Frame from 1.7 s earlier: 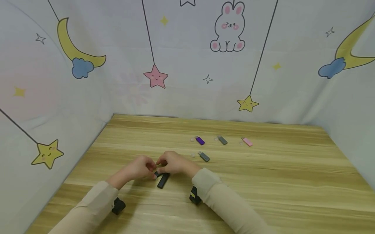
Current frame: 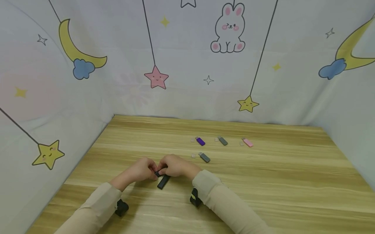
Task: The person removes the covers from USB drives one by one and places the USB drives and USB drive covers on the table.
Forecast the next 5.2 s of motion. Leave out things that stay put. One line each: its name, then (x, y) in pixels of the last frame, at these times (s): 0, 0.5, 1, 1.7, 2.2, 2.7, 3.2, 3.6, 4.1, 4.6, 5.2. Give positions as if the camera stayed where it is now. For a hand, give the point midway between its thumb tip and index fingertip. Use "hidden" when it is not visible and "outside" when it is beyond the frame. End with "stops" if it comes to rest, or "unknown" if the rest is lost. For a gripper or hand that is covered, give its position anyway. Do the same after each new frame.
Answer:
black USB drive: (162, 172) (168, 165) (183, 170) (197, 182) (206, 196) (210, 203) (211, 203) (211, 203) (212, 203) (213, 201) (215, 194)
black USB drive cover: (157, 174) (163, 167) (176, 171) (189, 183) (198, 197) (202, 203) (203, 204) (203, 204) (203, 204) (203, 203) (203, 195)
left hand: (155, 175) (161, 168) (175, 172) (188, 185) (197, 199) (200, 205) (201, 206) (201, 206) (202, 206) (202, 205) (202, 197)
right hand: (157, 171) (163, 166) (175, 171) (187, 184) (196, 198) (200, 205) (201, 205) (201, 205) (202, 205) (202, 203) (203, 195)

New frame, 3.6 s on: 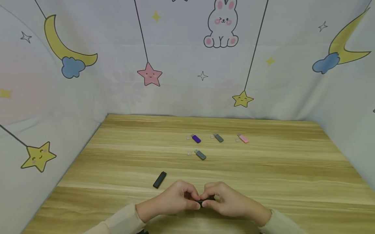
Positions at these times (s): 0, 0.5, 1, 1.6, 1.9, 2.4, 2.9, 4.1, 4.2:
black USB drive: (207, 201) (208, 201) (209, 199) (211, 192) (213, 185) (217, 174) (224, 162) (230, 141) (230, 141)
black USB drive cover: (198, 202) (199, 202) (199, 201) (199, 193) (199, 187) (199, 175) (202, 163) (210, 144) (211, 143)
left hand: (197, 204) (198, 204) (198, 203) (198, 195) (198, 189) (198, 177) (201, 165) (208, 145) (209, 143)
right hand: (196, 203) (197, 204) (197, 201) (199, 193) (201, 186) (207, 175) (214, 163) (222, 139) (222, 138)

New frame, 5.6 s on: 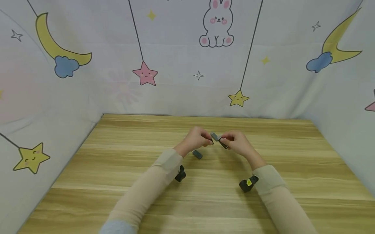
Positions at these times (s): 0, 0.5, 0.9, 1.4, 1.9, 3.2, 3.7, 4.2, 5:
black USB drive: (224, 144) (223, 147) (222, 150) stops
left hand: (209, 142) (211, 143) (209, 145) (210, 147) (211, 147) (210, 141) (207, 132) (193, 134) (168, 152)
right hand: (217, 139) (217, 142) (216, 144) (216, 145) (216, 146) (218, 142) (215, 134) (202, 135) (174, 147)

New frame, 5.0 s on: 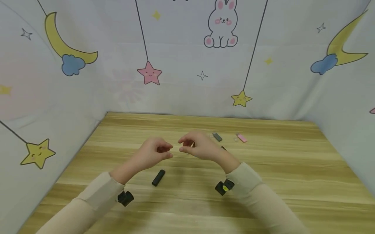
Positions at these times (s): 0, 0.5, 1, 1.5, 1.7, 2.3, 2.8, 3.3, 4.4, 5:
black USB drive: (160, 175) (160, 175) (160, 175) (160, 175) (161, 175) (162, 174) (162, 174) (163, 175) (175, 171) (189, 173)
black USB drive cover: (155, 183) (155, 183) (155, 183) (156, 182) (156, 181) (156, 181) (156, 181) (157, 181) (169, 172) (182, 176)
left hand: (170, 151) (161, 162) (158, 172) (155, 177) (155, 178) (155, 180) (155, 182) (155, 183) (168, 174) (181, 177)
right hand: (176, 146) (164, 156) (158, 165) (156, 171) (155, 173) (155, 176) (156, 177) (158, 178) (169, 171) (181, 174)

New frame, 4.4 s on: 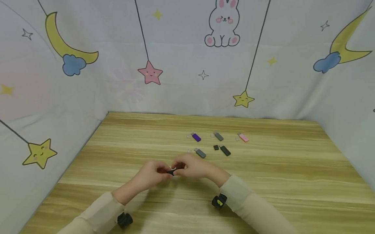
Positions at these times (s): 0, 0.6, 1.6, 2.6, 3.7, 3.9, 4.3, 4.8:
black USB drive: (176, 171) (190, 174) (204, 188) (207, 194) (208, 194) (208, 194) (211, 191) (216, 179)
black USB drive cover: (170, 172) (183, 176) (196, 189) (199, 196) (199, 195) (199, 195) (197, 191) (197, 180)
left hand: (169, 174) (182, 178) (195, 192) (198, 199) (199, 199) (199, 198) (197, 193) (197, 181)
right hand: (170, 171) (182, 175) (194, 191) (198, 198) (198, 197) (198, 197) (200, 193) (206, 180)

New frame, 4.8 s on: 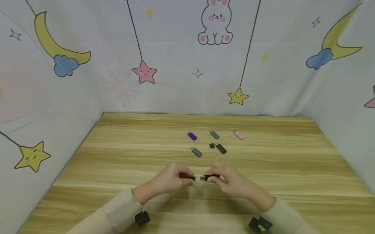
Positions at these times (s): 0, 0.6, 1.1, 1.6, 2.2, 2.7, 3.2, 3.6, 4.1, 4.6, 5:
black USB drive: (212, 177) (230, 153) (237, 141) (241, 136) (247, 134) (249, 138) (248, 142) (247, 145) (247, 147) stops
black USB drive cover: (193, 179) (204, 155) (216, 141) (227, 134) (233, 134) (235, 137) (235, 139) (237, 141) (238, 144) stops
left hand: (193, 180) (203, 157) (215, 142) (225, 135) (230, 134) (232, 137) (232, 139) (234, 141) (234, 143) stops
right hand: (202, 178) (220, 153) (229, 141) (233, 135) (240, 132) (242, 134) (241, 138) (241, 141) (241, 143) stops

